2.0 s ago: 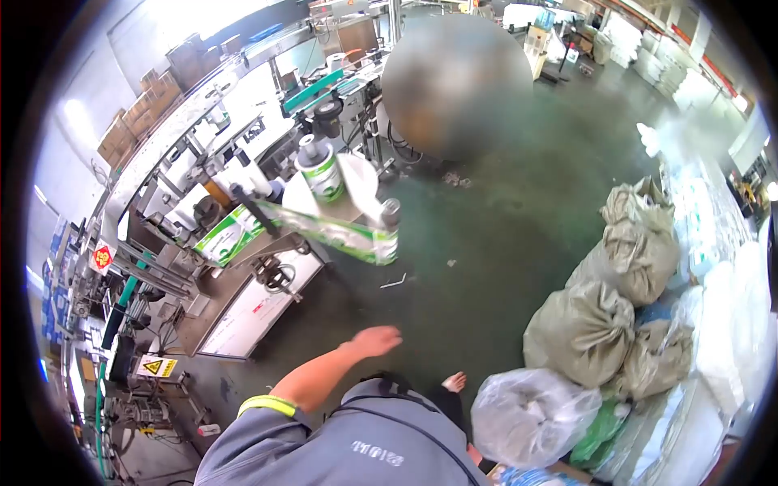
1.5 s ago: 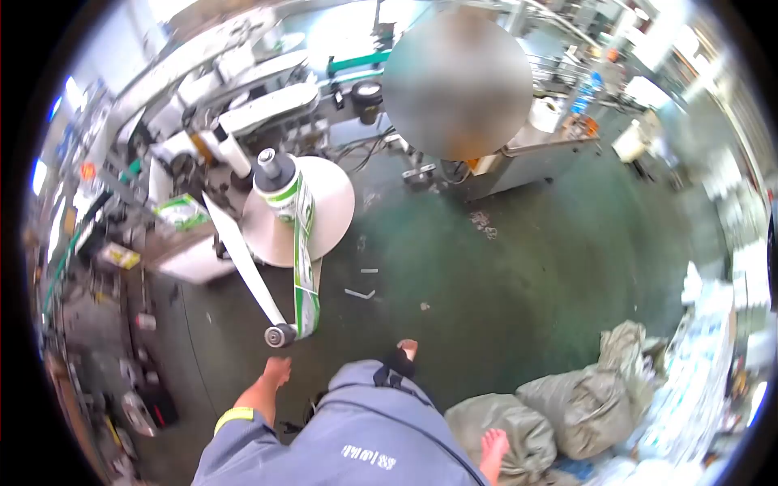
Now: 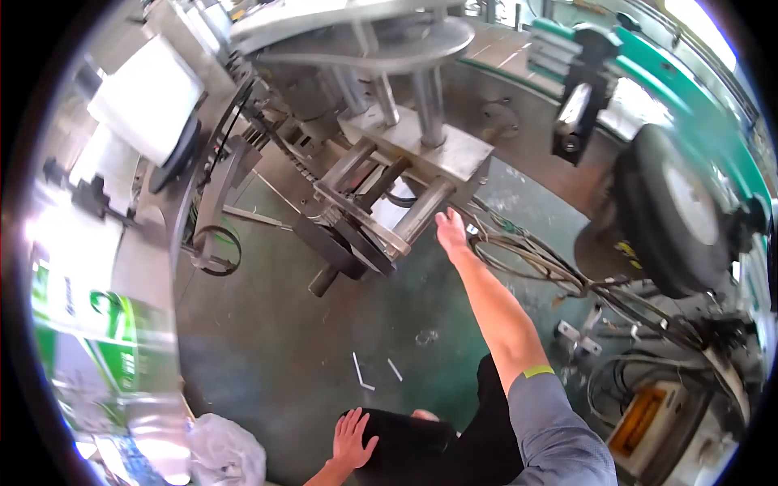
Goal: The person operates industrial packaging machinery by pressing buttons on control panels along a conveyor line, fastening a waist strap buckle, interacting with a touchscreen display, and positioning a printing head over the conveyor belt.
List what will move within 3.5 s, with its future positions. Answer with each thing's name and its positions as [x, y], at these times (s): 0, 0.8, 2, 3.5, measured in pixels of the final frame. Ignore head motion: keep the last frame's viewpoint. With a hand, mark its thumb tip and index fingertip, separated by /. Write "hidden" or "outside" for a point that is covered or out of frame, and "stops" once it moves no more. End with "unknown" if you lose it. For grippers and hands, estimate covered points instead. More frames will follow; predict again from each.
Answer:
left hand: [375, 438]/[365, 416] [371, 424]/[370, 414] [370, 403]/[370, 395] outside

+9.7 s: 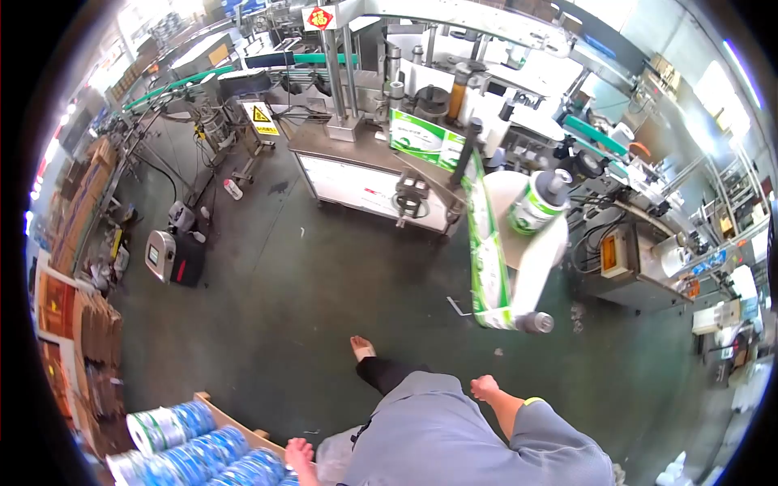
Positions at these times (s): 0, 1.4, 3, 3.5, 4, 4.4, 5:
left hand: [292, 439]/[298, 440] [209, 101]/[209, 105] [288, 17]/[292, 20] unknown
right hand: [472, 383]/[472, 390] [276, 147]/[277, 151] [238, 156]/[238, 163] unknown

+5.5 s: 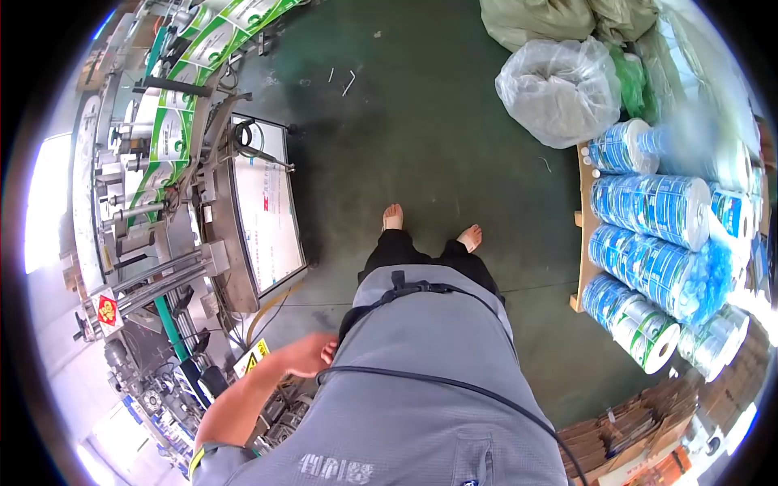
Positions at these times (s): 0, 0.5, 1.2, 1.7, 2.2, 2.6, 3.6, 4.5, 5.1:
left hand: [337, 363]/[346, 348] [380, 291]/[384, 282] [351, 294]/[361, 283] [347, 268]/[352, 265] [340, 299]/[343, 290] [353, 293]/[364, 277] [350, 291]/[353, 281] [381, 297]/[382, 283] [344, 297]/[349, 290]
right hand: [484, 393]/[482, 391] [449, 307]/[448, 299] [403, 294]/[404, 283] [362, 294]/[366, 280] [378, 292]/[383, 279] [389, 287]/[393, 270] [378, 286]/[379, 272] [403, 306]/[407, 287] [374, 302]/[382, 285]

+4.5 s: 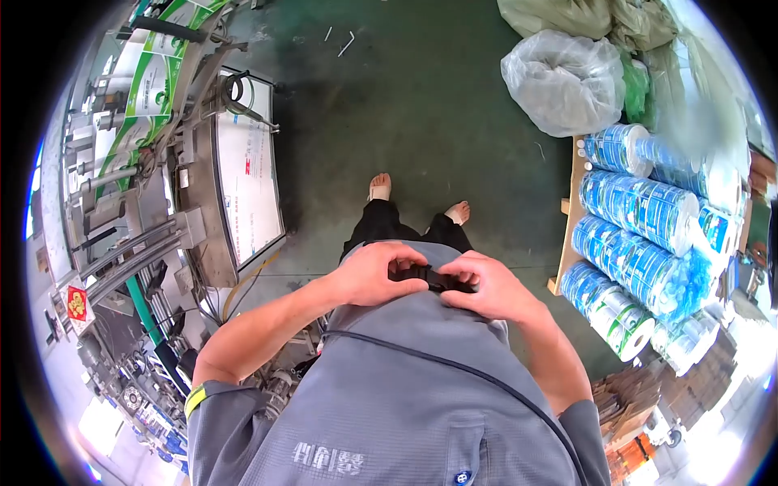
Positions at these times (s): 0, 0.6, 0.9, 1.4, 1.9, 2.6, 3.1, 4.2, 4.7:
left hand: [424, 288]/[419, 270] [374, 285]/[379, 277] [389, 285]/[387, 283] [393, 258]/[392, 267] [395, 270]/[396, 263] [389, 258]/[389, 254] [377, 282]/[385, 272] [403, 281]/[398, 272] [412, 289]/[394, 291]
right hand: [447, 297]/[447, 276] [416, 294]/[419, 272] [409, 291]/[413, 273] [404, 286]/[405, 258] [418, 262]/[418, 250] [415, 246]/[407, 268] [406, 286]/[412, 268] [401, 301]/[412, 275] [406, 301]/[414, 279]

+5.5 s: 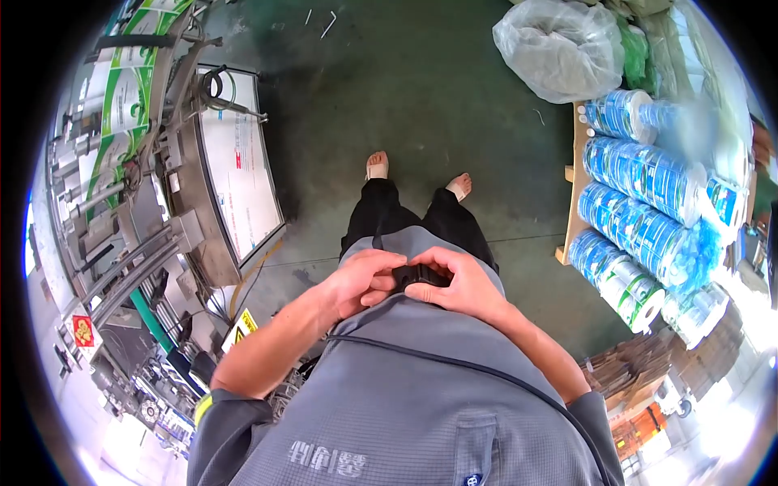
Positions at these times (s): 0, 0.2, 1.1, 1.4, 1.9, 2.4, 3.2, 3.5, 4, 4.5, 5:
left hand: [401, 252]/[393, 267] [418, 276]/[396, 294] [422, 280]/[405, 295] [421, 254]/[418, 272] [431, 247]/[419, 265] [425, 256]/[400, 264] [433, 237]/[424, 247] [427, 230]/[418, 239] [424, 225]/[410, 234] [424, 226]/[410, 236] [412, 233]/[410, 245]
right hand: [410, 292]/[416, 270] [413, 299]/[417, 276] [412, 302]/[415, 277] [416, 278]/[429, 270] [417, 278]/[432, 269] [425, 272]/[421, 266] [432, 261]/[429, 266] [434, 240]/[442, 259] [447, 264]/[450, 248] [442, 255]/[444, 240] [420, 261]/[419, 242]

